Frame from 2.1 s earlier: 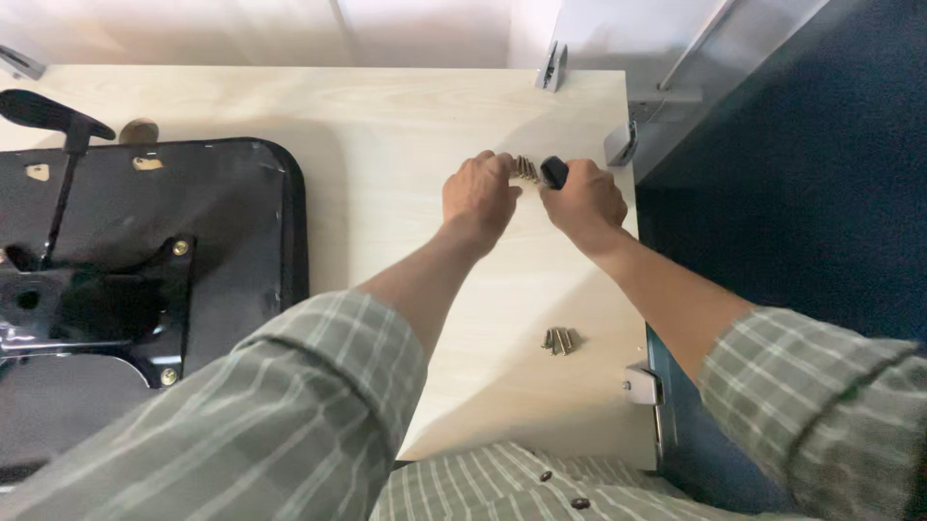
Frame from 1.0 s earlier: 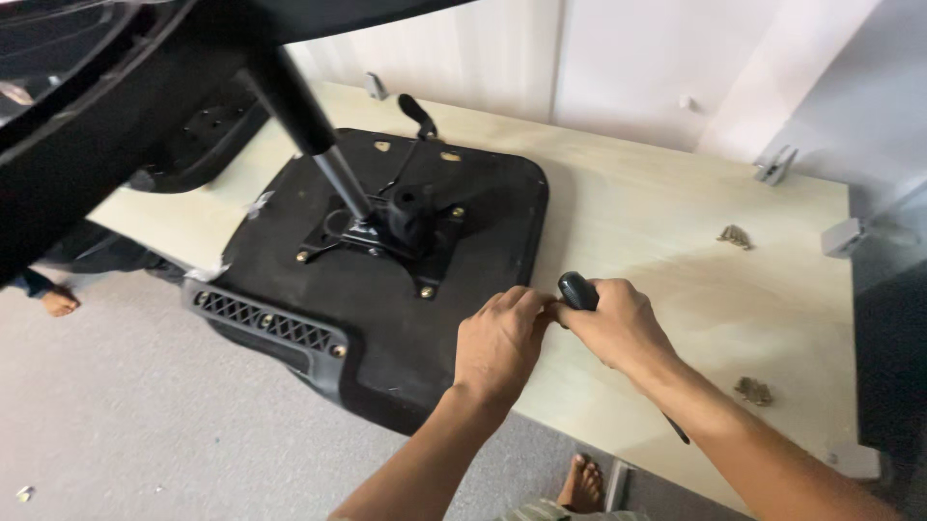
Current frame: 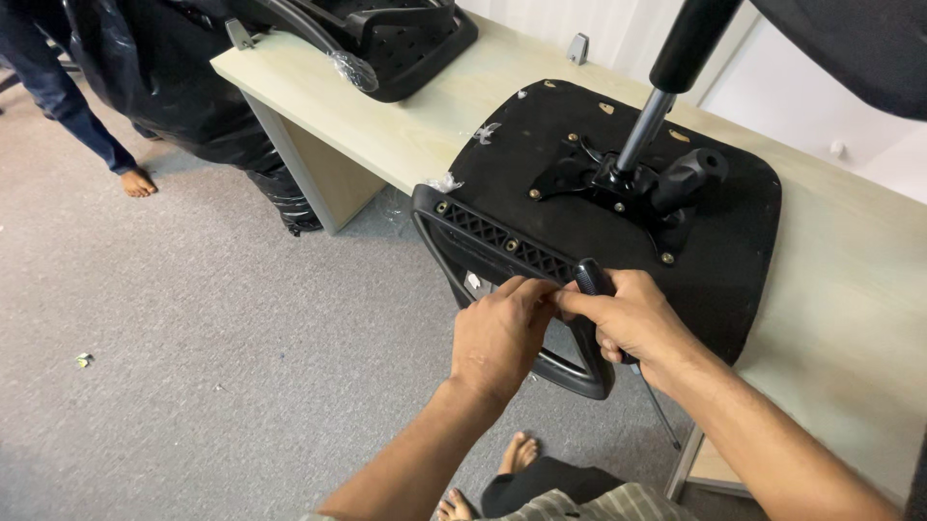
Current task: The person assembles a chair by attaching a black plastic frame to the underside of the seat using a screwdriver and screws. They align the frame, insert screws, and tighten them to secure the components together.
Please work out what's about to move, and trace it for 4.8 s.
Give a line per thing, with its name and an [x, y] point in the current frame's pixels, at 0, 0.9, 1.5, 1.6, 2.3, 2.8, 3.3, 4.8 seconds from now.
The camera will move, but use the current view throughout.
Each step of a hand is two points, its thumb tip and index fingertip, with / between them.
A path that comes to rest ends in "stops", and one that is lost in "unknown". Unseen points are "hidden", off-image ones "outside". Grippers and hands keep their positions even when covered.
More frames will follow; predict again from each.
black-handled screwdriver: [611, 321] [585, 287] [582, 299] [583, 299] [559, 184] [538, 167] [538, 177] [539, 183]
brass screw: [558, 294] [508, 238] [506, 243] [508, 243] [510, 242] [508, 240] [509, 243] hidden
left hand: [550, 304]/[551, 293] [509, 237]/[511, 229] [508, 248]/[512, 240] [507, 250]/[513, 242] [513, 255]/[513, 239] [509, 254]/[509, 245] [509, 254]/[511, 245] [526, 239]/[514, 233]
right hand: [562, 297]/[566, 306] [551, 236]/[552, 252] [558, 241]/[556, 258] [558, 241]/[557, 257] [560, 155]/[564, 154] [543, 144]/[548, 136] [539, 154]/[548, 147] [505, 171]/[544, 143]

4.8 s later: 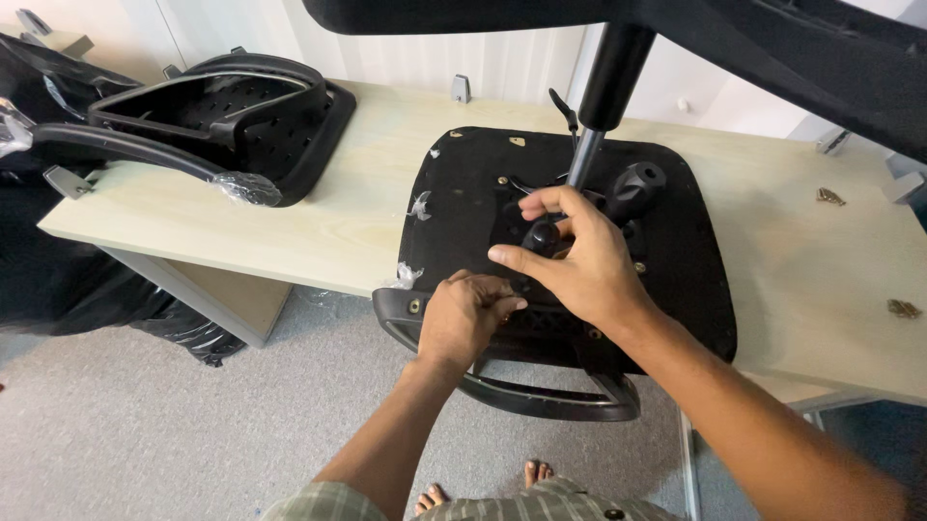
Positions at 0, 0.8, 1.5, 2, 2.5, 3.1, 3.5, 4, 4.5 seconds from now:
left hand: [525, 305]/[508, 301] [520, 295]/[500, 292] [549, 284]/[523, 261] [553, 281]/[522, 216] [556, 289]/[520, 202] [544, 280]/[517, 201] [551, 279]/[521, 178] [542, 287]/[520, 191] [544, 295]/[516, 193]
right hand: [497, 256]/[523, 215] [511, 256]/[535, 212] [511, 264]/[534, 221] [526, 262]/[549, 225] [529, 258]/[555, 221] [521, 267]/[546, 220] [529, 252]/[537, 218] [527, 266]/[523, 223] [512, 263]/[519, 236]

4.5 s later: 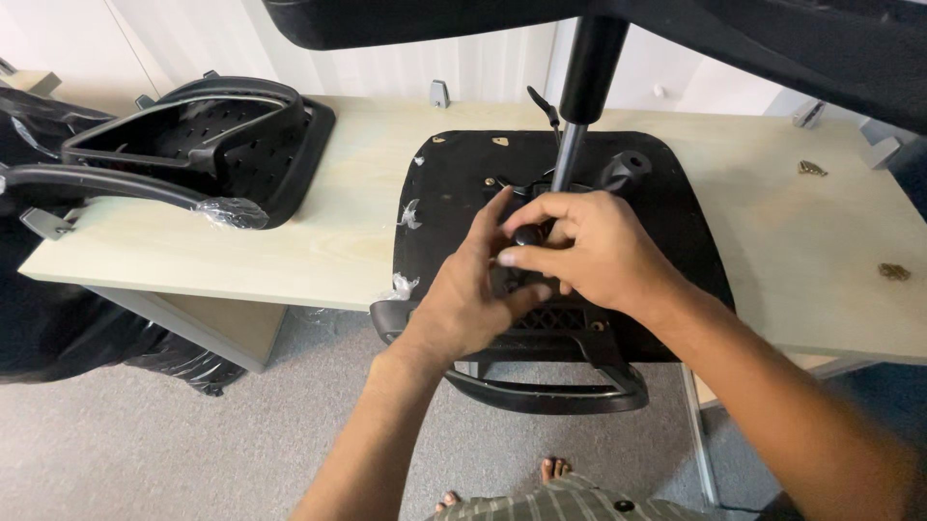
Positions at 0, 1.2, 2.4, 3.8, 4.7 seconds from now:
black-handled screwdriver: [521, 250] [527, 259] [528, 259] outside [835, 326]
left hand: [545, 289]/[506, 191] [530, 291]/[506, 209] [525, 290]/[502, 223] outside/[806, 464] [825, 349]/[835, 281]
right hand: [510, 261]/[513, 233] [492, 268]/[528, 237] [497, 262]/[536, 246] outside/[843, 508] [827, 333]/[839, 312]

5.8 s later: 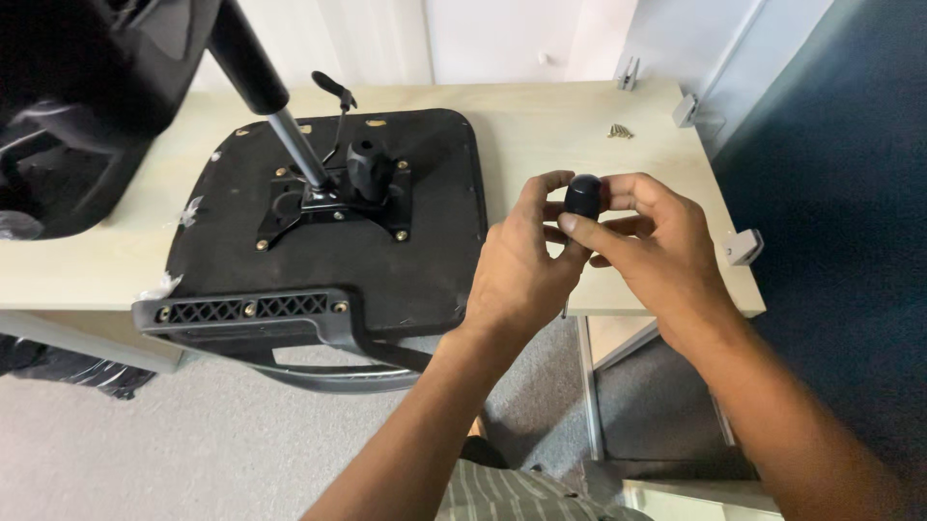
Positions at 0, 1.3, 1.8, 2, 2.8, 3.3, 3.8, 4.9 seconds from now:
black-handled screwdriver: [579, 210] [603, 113] [623, 128] [622, 135] [614, 153] [596, 154] [601, 155] [593, 160]
left hand: [580, 234]/[566, 180] [611, 117]/[594, 90] [632, 144]/[618, 114] [627, 153]/[613, 120] [625, 165]/[611, 140] [604, 164]/[594, 154] stops
right hand: [569, 222]/[580, 204] [605, 117]/[601, 101] [621, 141]/[621, 128] [621, 148]/[620, 133] [621, 133]/[611, 147] [616, 161]/[617, 160] [606, 175]/[599, 157] [603, 169]/[605, 164]

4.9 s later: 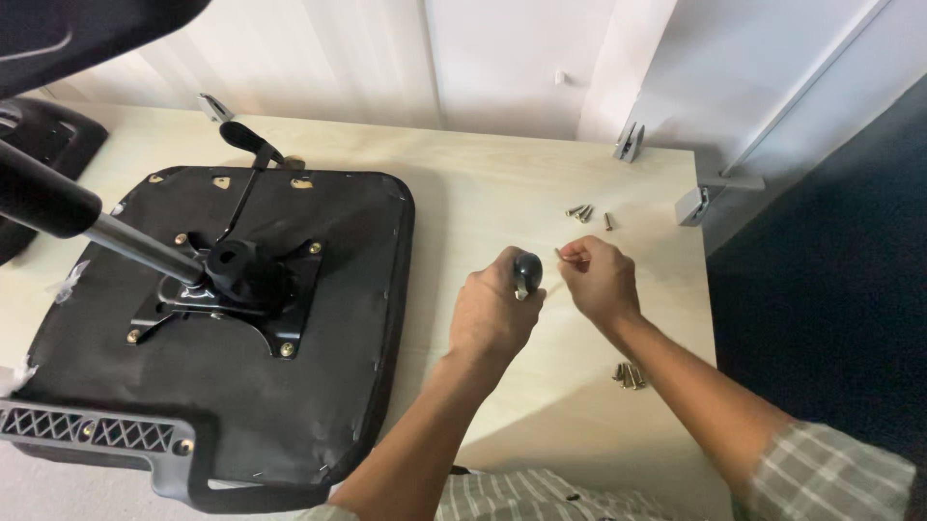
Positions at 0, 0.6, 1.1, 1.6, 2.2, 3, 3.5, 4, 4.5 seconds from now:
black-handled screwdriver: [526, 276] [434, 326] [283, 443] outside outside outside outside outside outside
brass screw: [559, 255] [466, 312] [339, 412] outside outside outside outside hidden hidden
left hand: [539, 295]/[526, 273] [450, 344]/[439, 318] [298, 451]/[301, 428] outside outside outside outside outside outside
right hand: [562, 261]/[567, 254] [462, 312]/[468, 305] [336, 422]/[351, 408] outside outside outside outside outside outside

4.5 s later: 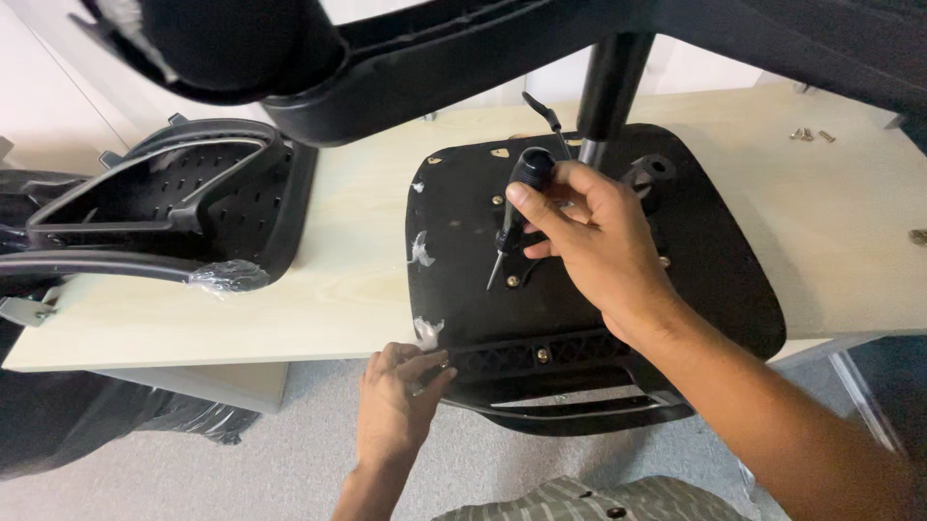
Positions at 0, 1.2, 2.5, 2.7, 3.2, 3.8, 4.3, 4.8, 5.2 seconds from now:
black-handled screwdriver: [514, 217] [421, 319] [423, 323] [423, 326] [431, 318] [434, 306] [438, 309] [425, 329] [426, 340]
left hand: [448, 374]/[443, 354] [442, 368]/[438, 361] [448, 367]/[440, 356] [442, 362]/[438, 357] [443, 367]/[441, 351] [437, 366]/[437, 356] [439, 364]/[436, 348] [450, 352]/[439, 348] [447, 347]/[456, 338]
right hand: [514, 191]/[513, 193] [414, 316]/[431, 283] [413, 318]/[431, 285] [413, 324]/[429, 292] [419, 319]/[438, 289] [427, 301]/[446, 272] [430, 304]/[448, 274] [394, 344]/[444, 304] [409, 374]/[388, 325]

